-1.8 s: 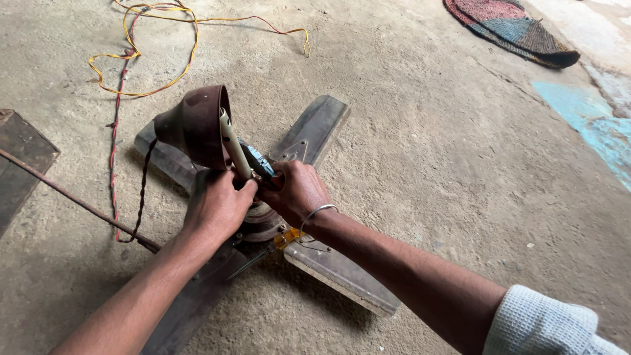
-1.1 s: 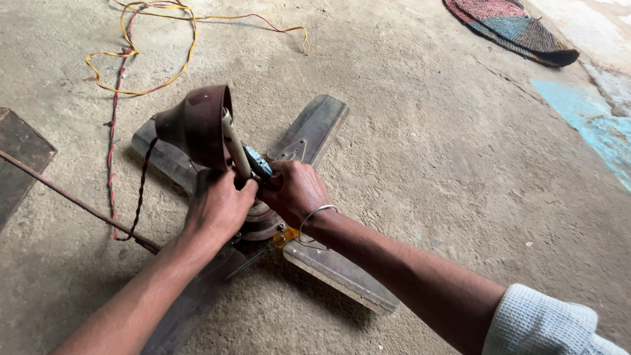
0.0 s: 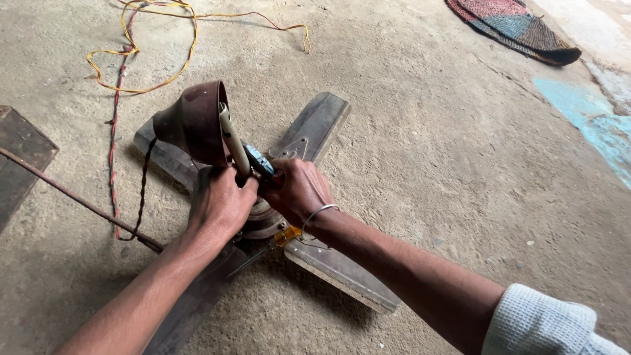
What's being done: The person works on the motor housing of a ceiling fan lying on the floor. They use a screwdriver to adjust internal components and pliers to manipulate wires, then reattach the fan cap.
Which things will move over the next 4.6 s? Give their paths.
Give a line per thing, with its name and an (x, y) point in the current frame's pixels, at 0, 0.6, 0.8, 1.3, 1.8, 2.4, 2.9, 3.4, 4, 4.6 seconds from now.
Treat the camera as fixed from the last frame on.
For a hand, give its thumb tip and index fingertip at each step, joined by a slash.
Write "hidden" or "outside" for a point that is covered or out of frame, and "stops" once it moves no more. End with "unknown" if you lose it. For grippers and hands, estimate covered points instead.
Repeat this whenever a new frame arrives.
red-handled pliers: (274, 177) (273, 178) (275, 179) (274, 179) (273, 177) (311, 187) (315, 183) (313, 189) (308, 186) (318, 181)
right hand: (260, 185)/(267, 180) (258, 186)/(266, 182) (258, 188)/(267, 182) (256, 190)/(266, 184) (255, 190)/(266, 177) (319, 197)/(311, 185) (314, 194)/(310, 172) (312, 197)/(311, 178) (299, 193)/(311, 192) (322, 187)/(311, 168)

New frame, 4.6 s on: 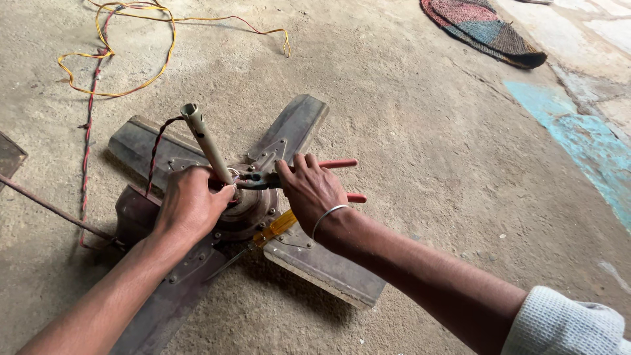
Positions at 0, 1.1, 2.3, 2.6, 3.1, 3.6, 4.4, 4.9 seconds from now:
left hand: (231, 191)/(223, 185) (232, 187)/(225, 189) (229, 189)/(221, 190) (231, 191)/(225, 188) (230, 191)/(225, 187) (229, 187)/(222, 198) (230, 184)/(221, 199) (233, 178)/(224, 196)
right hand: (300, 186)/(289, 167) (297, 182)/(290, 159) (291, 177)/(283, 158) (295, 180)/(282, 159) (292, 187)/(280, 163) (295, 188)/(286, 163) (292, 186)/(292, 174) (287, 181)/(288, 164)

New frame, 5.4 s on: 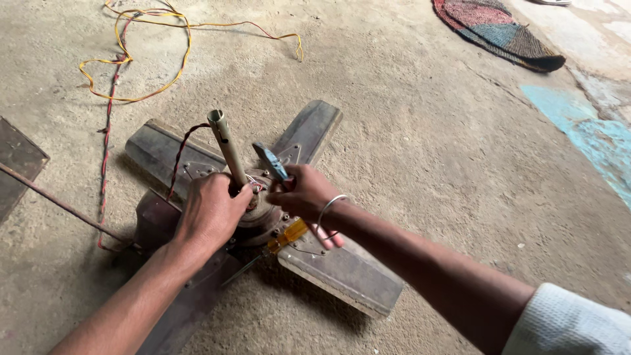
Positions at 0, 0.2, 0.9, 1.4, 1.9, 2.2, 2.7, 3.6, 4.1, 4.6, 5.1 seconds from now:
red-handled pliers: (291, 185) (274, 185) (272, 187) (271, 186) (271, 189) (271, 184) (272, 185) (306, 193) (311, 187) (308, 188) (310, 195)
left hand: (247, 190)/(240, 202) (250, 188)/(242, 195) (249, 190)/(242, 196) (250, 187)/(246, 186) (252, 185)/(244, 190) (254, 182)/(246, 186) (255, 183)/(247, 184) (248, 188)/(240, 184) stops
right hand: (267, 200)/(274, 195) (257, 197)/(262, 188) (262, 189)/(267, 195) (256, 192)/(262, 191) (254, 195)/(263, 193) (257, 190)/(265, 190) (257, 195)/(265, 190) (309, 203)/(305, 194) (310, 199)/(304, 177) (308, 206)/(302, 177) (312, 203)/(304, 187)

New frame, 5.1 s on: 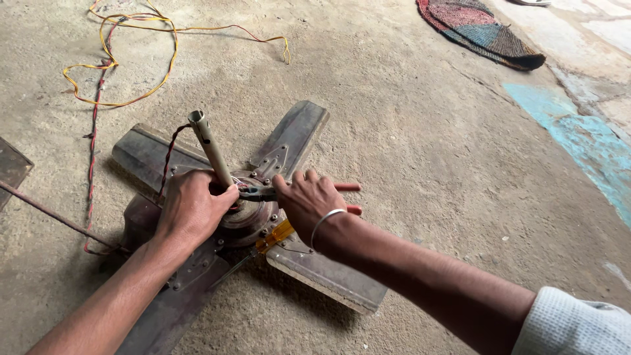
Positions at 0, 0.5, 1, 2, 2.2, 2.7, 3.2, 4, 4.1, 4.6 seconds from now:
right hand: (297, 203)/(289, 188) (298, 198)/(291, 180) (298, 202)/(292, 180) (293, 206)/(290, 199) (296, 202)/(291, 195) (280, 215)/(288, 216) (294, 197)/(291, 176) (295, 198)/(292, 181) (290, 199)/(292, 192) (286, 195)/(295, 191)

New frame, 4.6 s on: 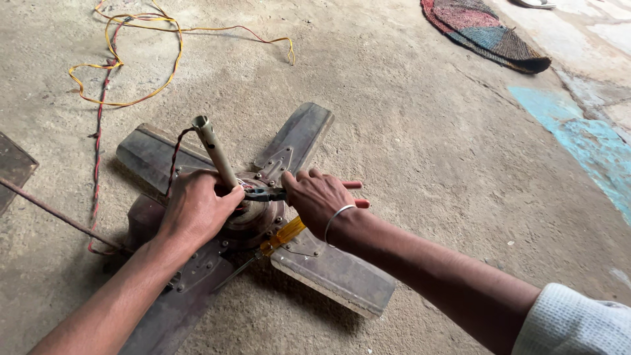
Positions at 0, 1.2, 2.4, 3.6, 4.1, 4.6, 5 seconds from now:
red-handled pliers: (300, 194) (300, 187) (272, 236) (250, 288) stops
maroon bell-shaped fan cap: (145, 220) (145, 220) (145, 220) (145, 220) (145, 220) (155, 187) (160, 137)
left hand: (241, 188)/(232, 188) (240, 186)/(228, 196) (233, 195)/(229, 193) (157, 225)/(153, 232) (159, 244)/(127, 219) (142, 215)/(134, 213) (144, 173)/(135, 167)
right hand: (291, 198)/(300, 193) (303, 196)/(298, 180) (257, 233)/(266, 233) (247, 294)/(249, 279) (201, 208)/(214, 211) (193, 196)/(202, 190) (178, 149)/(178, 132)

